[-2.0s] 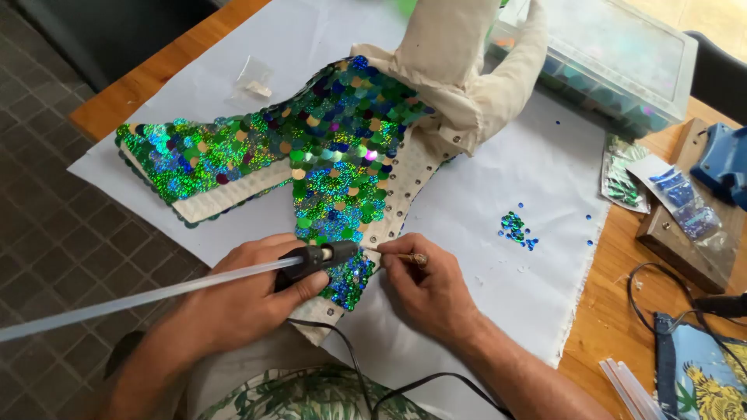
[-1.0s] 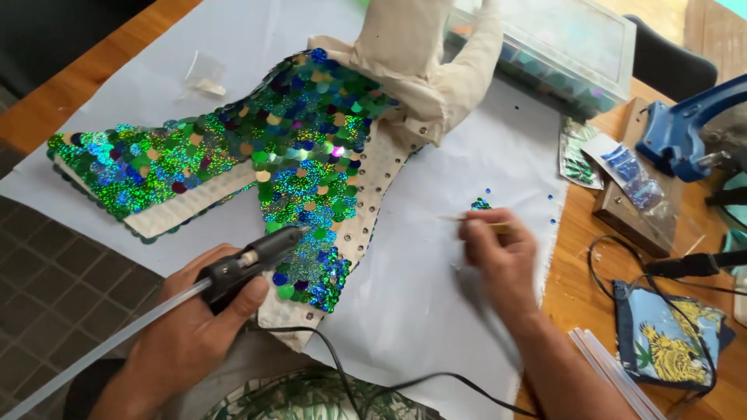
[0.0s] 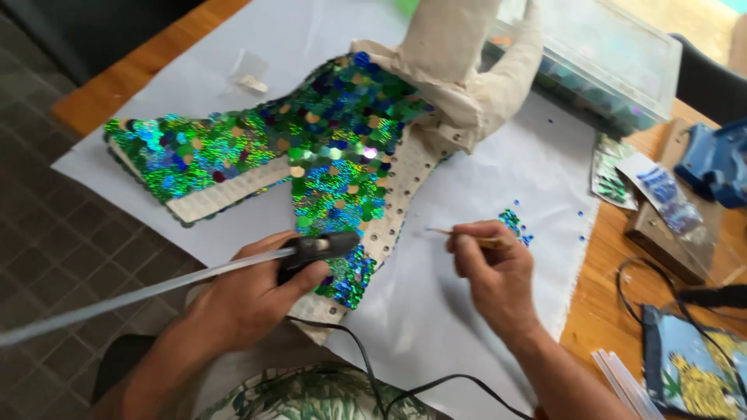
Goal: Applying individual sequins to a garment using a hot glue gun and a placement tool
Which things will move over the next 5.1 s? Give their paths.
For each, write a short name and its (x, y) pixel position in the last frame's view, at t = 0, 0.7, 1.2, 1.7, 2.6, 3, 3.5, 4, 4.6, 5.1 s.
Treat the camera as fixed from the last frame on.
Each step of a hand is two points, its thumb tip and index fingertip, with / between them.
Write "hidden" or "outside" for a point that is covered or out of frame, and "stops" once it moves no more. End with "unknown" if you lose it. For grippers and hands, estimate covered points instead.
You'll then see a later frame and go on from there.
black hot glue gun: (315, 250) (333, 249) (310, 253) (300, 261) (294, 267) (296, 269) (295, 270) (299, 270) (295, 270) (300, 269)
thin wooden placement tool: (469, 237) (412, 249) (397, 255) (395, 251) (551, 249) (537, 238) (533, 243) (498, 250) (493, 253) (479, 252)
left hand: (323, 266)/(309, 270) (342, 265)/(323, 265) (319, 268)/(296, 278) (308, 274)/(300, 279) (299, 283)/(304, 293) (302, 287)/(305, 296) (301, 286)/(306, 296) (303, 285)/(300, 299) (300, 287)/(295, 300) (306, 284)/(283, 302)
right hand: (461, 238)/(456, 237) (400, 250)/(392, 248) (388, 255)/(380, 252) (386, 254)/(377, 248) (540, 243)/(536, 238) (525, 231)/(520, 224) (523, 232)/(521, 222) (491, 252)/(483, 241) (489, 257)/(485, 242) (465, 253)/(475, 258)

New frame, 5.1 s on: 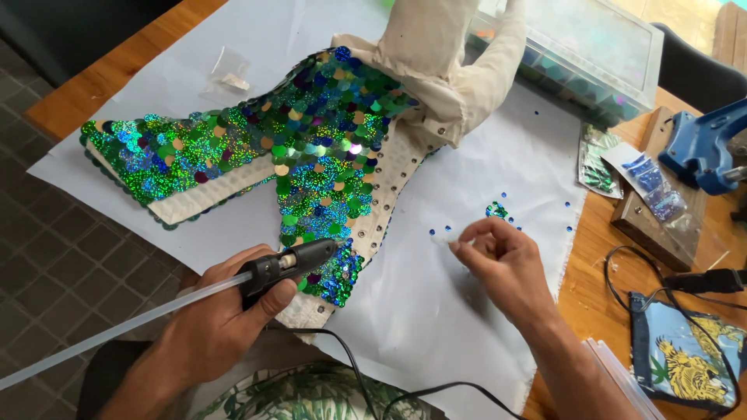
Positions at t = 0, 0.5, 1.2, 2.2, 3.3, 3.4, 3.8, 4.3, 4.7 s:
black hot glue gun: (286, 265) (294, 263) (284, 260) (313, 253) (310, 249) (307, 251) (317, 250) (323, 253) (318, 259)
thin wooden placement tool: (467, 243) (479, 227) (467, 229) (411, 251) (441, 231) stops
small blue sequin: (432, 232) (432, 232) (424, 232) (390, 251) (403, 243) stops
left hand: (291, 279)/(269, 299) (300, 277)/(288, 287) (291, 275)/(276, 290) (319, 268)/(312, 268) (317, 263)/(314, 259) (311, 265)/(301, 270) (324, 265)/(309, 269) (331, 268)/(318, 266) (325, 274)/(309, 275)
right hand: (453, 244)/(463, 249) (474, 220)/(466, 230) (462, 226)/(453, 226) (407, 250)/(399, 251) (434, 225)/(429, 233) stops

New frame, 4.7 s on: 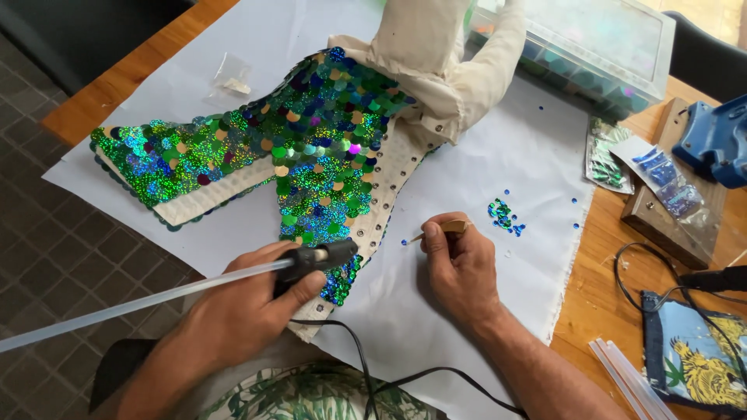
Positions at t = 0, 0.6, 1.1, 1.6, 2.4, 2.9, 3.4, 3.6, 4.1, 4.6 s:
black hot glue gun: (315, 259) (258, 257) (246, 263) (250, 268) (251, 268) (250, 268) (258, 270) (258, 270) (268, 256) (305, 240)
thin wooden placement tool: (439, 231) (413, 261) (422, 249) (379, 260) (371, 260) (520, 218) (522, 227) (519, 229) (516, 227) (462, 246)
small blue sequin: (404, 243) (400, 245) (396, 230) (353, 250) (350, 252) hidden hidden hidden hidden hidden
left hand: (320, 274)/(307, 276) (263, 276)/(278, 271) (248, 282)/(269, 275) (253, 285)/(277, 287) (253, 287)/(274, 280) (253, 288)/(267, 292) (258, 291)/(275, 287) (262, 290)/(274, 296) (273, 272)/(274, 277) (310, 255)/(306, 258)
right hand: (430, 227)/(427, 232) (408, 273)/(407, 272) (421, 255)/(421, 255) (373, 262)/(362, 252) (366, 265)/(356, 251) (509, 219)/(509, 213) (504, 220)/(506, 207) (508, 222)/(503, 214) (505, 222)/(501, 215) (454, 243)/(448, 237)

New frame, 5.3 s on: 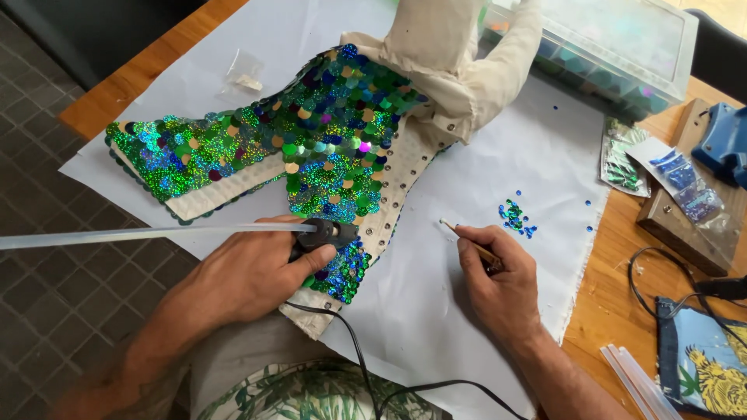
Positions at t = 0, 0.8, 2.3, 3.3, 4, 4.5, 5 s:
black hot glue gun: (323, 234) (314, 234) (276, 255) (317, 246) (337, 249) (336, 250) (314, 258)
thin wooden placement tool: (473, 246) (416, 257) (515, 218) (479, 253) (463, 262) (445, 269) (399, 264)
small blue sequin: (459, 225) (459, 225) (459, 225) (447, 232) (430, 242) (409, 250) (369, 251)
small green sequin: (441, 220) (381, 240) hidden hidden hidden hidden hidden
left hand: (333, 247)/(315, 250) (318, 249)/(322, 247) (281, 271)/(284, 285) (323, 261)/(309, 267) (339, 267)/(308, 276) (339, 265)/(317, 272) (317, 276)/(310, 282)
right hand: (466, 242)/(457, 234) (408, 259)/(393, 246) (494, 215)/(494, 211) (474, 252)/(465, 244) (459, 260)/(449, 254) (438, 269)/(428, 263) (397, 268)/(384, 259)

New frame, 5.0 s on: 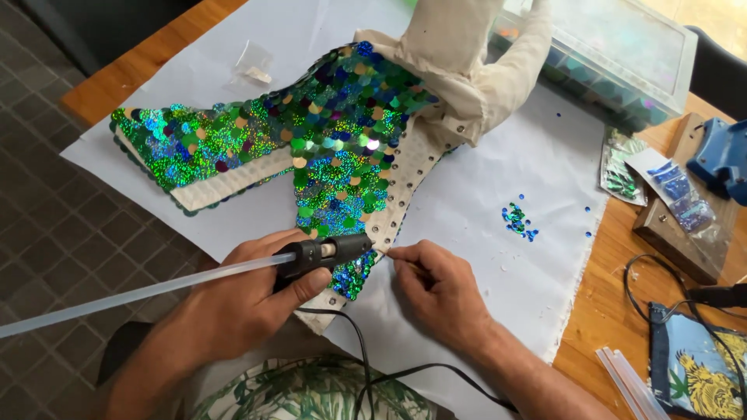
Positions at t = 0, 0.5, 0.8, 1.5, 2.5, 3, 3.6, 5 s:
black hot glue gun: (323, 253) (324, 253) (324, 250) (319, 257) (339, 252) (346, 250) (344, 250) (309, 263)
thin wooden placement tool: (404, 262) (397, 263) (435, 239) (538, 241) (447, 265) (432, 267) (414, 265) (398, 261)
small green sequin: hidden hidden hidden hidden (413, 248) (398, 250) (391, 259) hidden
left hand: (326, 272)/(317, 277) (329, 270)/(319, 277) (325, 267)/(320, 267) (323, 274)/(317, 280) (344, 269)/(323, 274) (351, 266)/(327, 272) (346, 265)/(329, 271) (314, 277)/(301, 293)
right hand: (402, 266)/(389, 257) (394, 269)/(386, 257) (437, 246)/(425, 237) (528, 235)/(526, 227) (440, 267)/(429, 260) (426, 267)/(415, 262) (410, 267)/(401, 259) (399, 268)/(392, 254)

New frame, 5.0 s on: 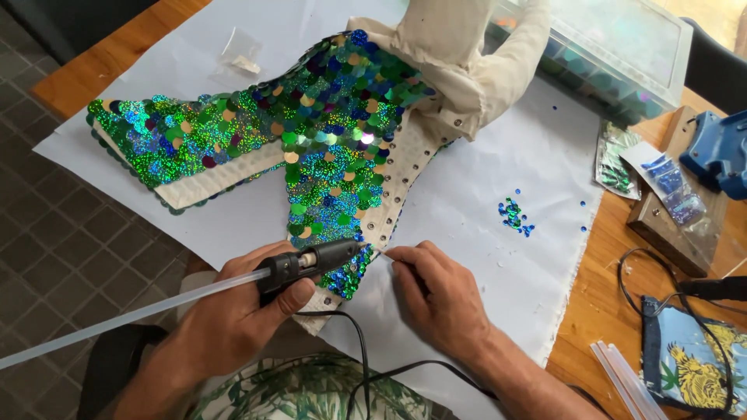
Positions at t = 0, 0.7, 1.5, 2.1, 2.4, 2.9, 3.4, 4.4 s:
black hot glue gun: (303, 264) (310, 269) (280, 301) (293, 292) (300, 268) (322, 265) stops
thin wooden placement tool: (396, 259) (394, 255) (575, 238) (556, 239) (566, 246) (484, 269) (508, 265) (486, 267)
small green sequin: hidden hidden hidden hidden hidden (433, 248) (450, 247) (450, 247)
left hand: (310, 279)/(296, 294) (316, 286)/(292, 302) (268, 320)/(285, 290) (297, 312)/(291, 325) (302, 288)/(298, 286) (326, 281)/(306, 295) (322, 282)/(312, 288) (319, 283)/(305, 294)
right hand: (397, 267)/(389, 252) (398, 269)/(387, 250) (559, 232)/(560, 231) (545, 234)/(544, 235) (548, 238)/(552, 239) (471, 263)/(480, 272) (494, 267)/(492, 264) (483, 268)/(474, 264)

